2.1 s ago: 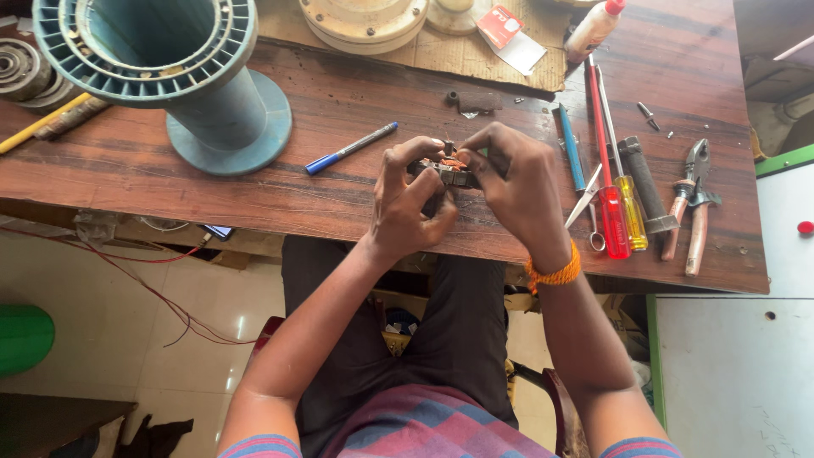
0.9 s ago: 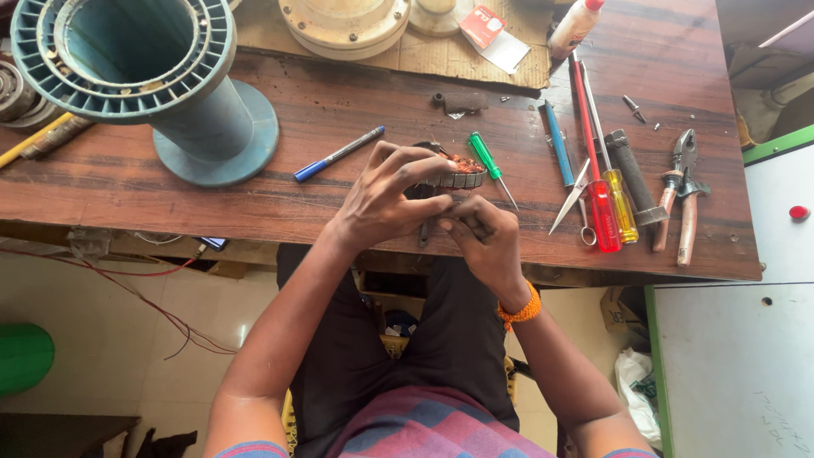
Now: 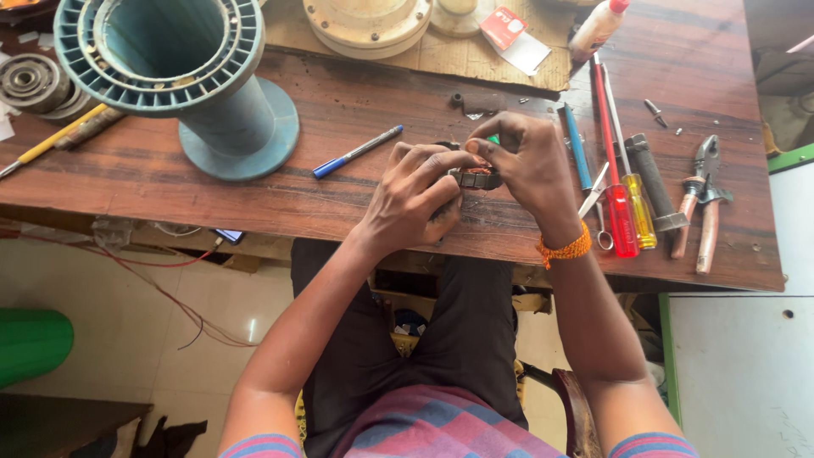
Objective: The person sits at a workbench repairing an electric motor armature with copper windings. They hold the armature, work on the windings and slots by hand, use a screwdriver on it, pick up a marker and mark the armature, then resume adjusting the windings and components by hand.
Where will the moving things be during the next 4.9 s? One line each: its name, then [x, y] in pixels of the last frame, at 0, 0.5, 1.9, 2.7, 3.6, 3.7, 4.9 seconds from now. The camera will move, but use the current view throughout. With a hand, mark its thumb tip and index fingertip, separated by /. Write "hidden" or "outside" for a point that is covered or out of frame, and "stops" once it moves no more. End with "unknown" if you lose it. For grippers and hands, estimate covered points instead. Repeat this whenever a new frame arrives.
left hand: [457, 199]/[449, 190] [460, 199]/[467, 169] [452, 201]/[441, 194] [454, 201]/[453, 178] [454, 198]/[443, 189] [455, 196]/[446, 187] [453, 210]/[465, 207]
right hand: [473, 143]/[475, 133] [495, 193]/[498, 186] [469, 144]/[467, 143] [479, 208]/[478, 203] [471, 162]/[476, 157] [465, 149]/[468, 145] [462, 224]/[468, 225]

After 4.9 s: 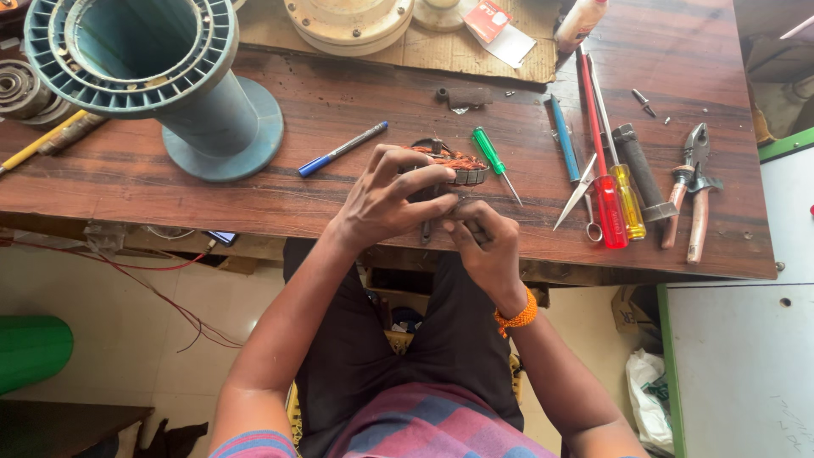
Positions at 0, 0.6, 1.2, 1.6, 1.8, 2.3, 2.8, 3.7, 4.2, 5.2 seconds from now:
motor armature with copper windings: [453, 168] [439, 169] [449, 173] [450, 172] [455, 170] [453, 154] [439, 152] [450, 158] stops
left hand: [439, 206]/[449, 202] [441, 191]/[425, 189] [450, 192]/[461, 149] [437, 192]/[463, 157] [439, 190]/[468, 151] [437, 171]/[466, 147] [428, 181]/[427, 176] [457, 177]/[443, 147] [454, 180]/[455, 147] [444, 179]/[459, 142]
right hand: [449, 219]/[455, 220] [450, 154]/[454, 147] [483, 170]/[485, 162] [457, 209]/[454, 204] [449, 209]/[445, 203] [445, 204]/[438, 198] [454, 204]/[452, 196] [455, 123]/[455, 121] [482, 173]/[489, 168] [449, 208]/[448, 198]

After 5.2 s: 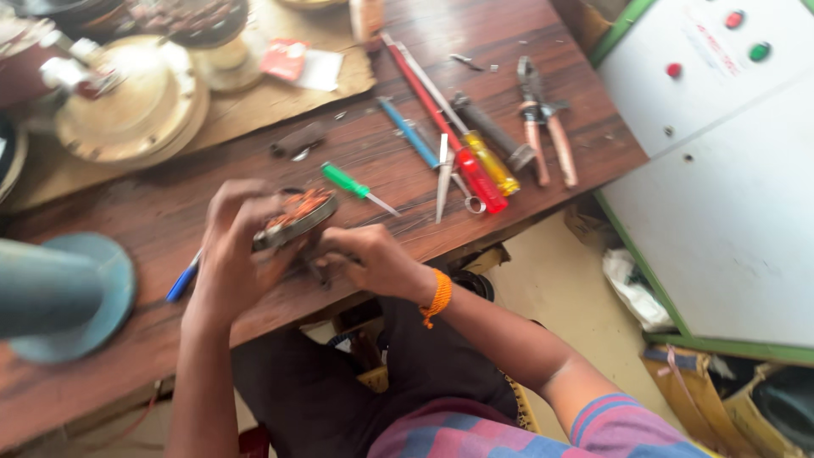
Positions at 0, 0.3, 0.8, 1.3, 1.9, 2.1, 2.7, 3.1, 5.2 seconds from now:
motor armature with copper windings: [293, 219] [288, 217] [284, 214] [289, 217] [277, 222] [275, 223] [286, 220] [291, 221] hidden
left hand: [299, 241]/[286, 207] [283, 256]/[300, 246] [283, 230]/[280, 226] [298, 238]/[294, 248] [293, 247]/[290, 248] [299, 247]/[294, 249] [312, 261]/[308, 259] [312, 259]/[309, 264] unknown
right hand: [324, 260]/[317, 254] [321, 266]/[315, 257] [318, 270]/[312, 253] [327, 269]/[324, 257] [336, 272]/[335, 262] [340, 279]/[335, 270] [346, 300]/[340, 291] [345, 295]/[341, 286] unknown

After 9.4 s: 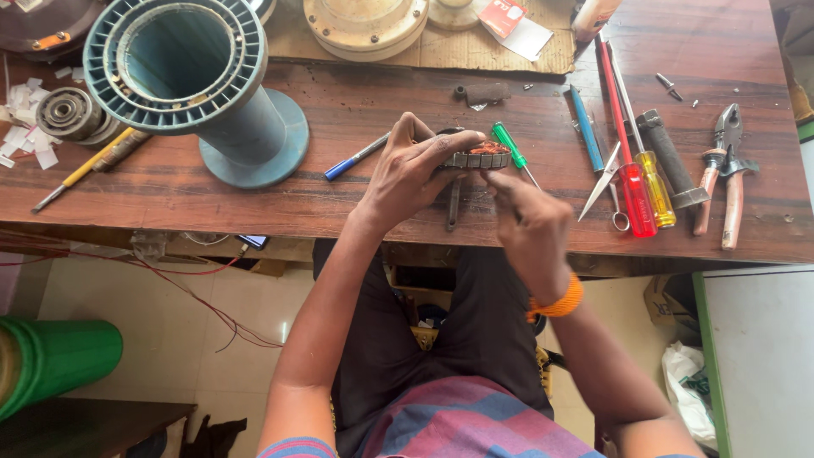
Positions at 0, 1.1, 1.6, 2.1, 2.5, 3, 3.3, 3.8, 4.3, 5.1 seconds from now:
left hand: [467, 175]/[479, 134] [453, 179]/[439, 176] [469, 184]/[465, 151] [466, 180]/[470, 146] [463, 195]/[471, 192] [458, 180]/[444, 181] [456, 178]/[445, 177] [469, 185]/[466, 155] [469, 180]/[471, 151] [467, 190]/[462, 194]
right hand: [499, 182]/[491, 166] [479, 143]/[481, 138] [491, 129]/[492, 120] [483, 190]/[485, 182] [476, 204]/[479, 198] [484, 157]/[488, 153] [465, 131]/[466, 124] [508, 157]/[510, 152] [476, 194]/[478, 189] [479, 219]/[480, 214]

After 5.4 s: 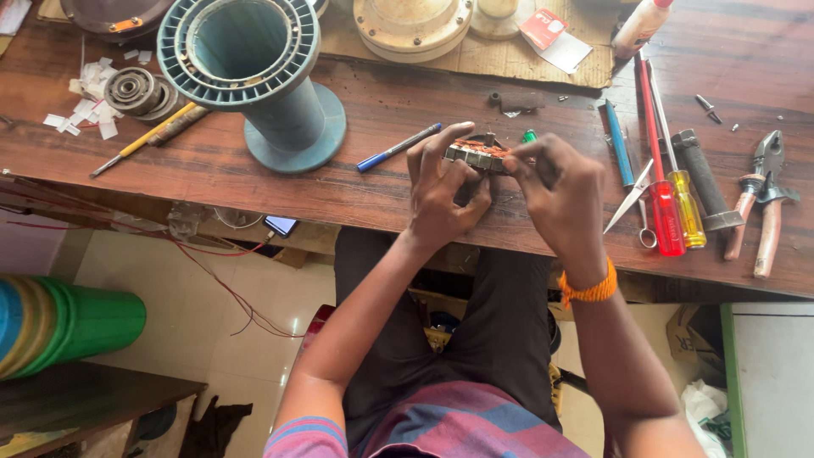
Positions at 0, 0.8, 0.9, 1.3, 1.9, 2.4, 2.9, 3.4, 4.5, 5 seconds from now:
motor armature with copper windings: [478, 154] [500, 165] [497, 166] [503, 165] [494, 157] [480, 158] [499, 165] stops
left hand: [484, 184]/[472, 183] [499, 187]/[517, 145] [500, 185]/[516, 152] [498, 181]/[520, 153] [487, 202]/[498, 196] [486, 181]/[471, 179] [498, 190]/[508, 139] [498, 185]/[515, 152] [485, 185]/[476, 176] [494, 188]/[499, 153]
right hand: [512, 160]/[517, 158] [536, 167]/[541, 164] [529, 177]/[533, 174] [492, 203]/[498, 199] [496, 221]/[500, 217] [501, 148]/[507, 142] [524, 143]/[529, 137] [510, 192]/[514, 185] [497, 129]/[500, 125] [519, 177]/[524, 172]

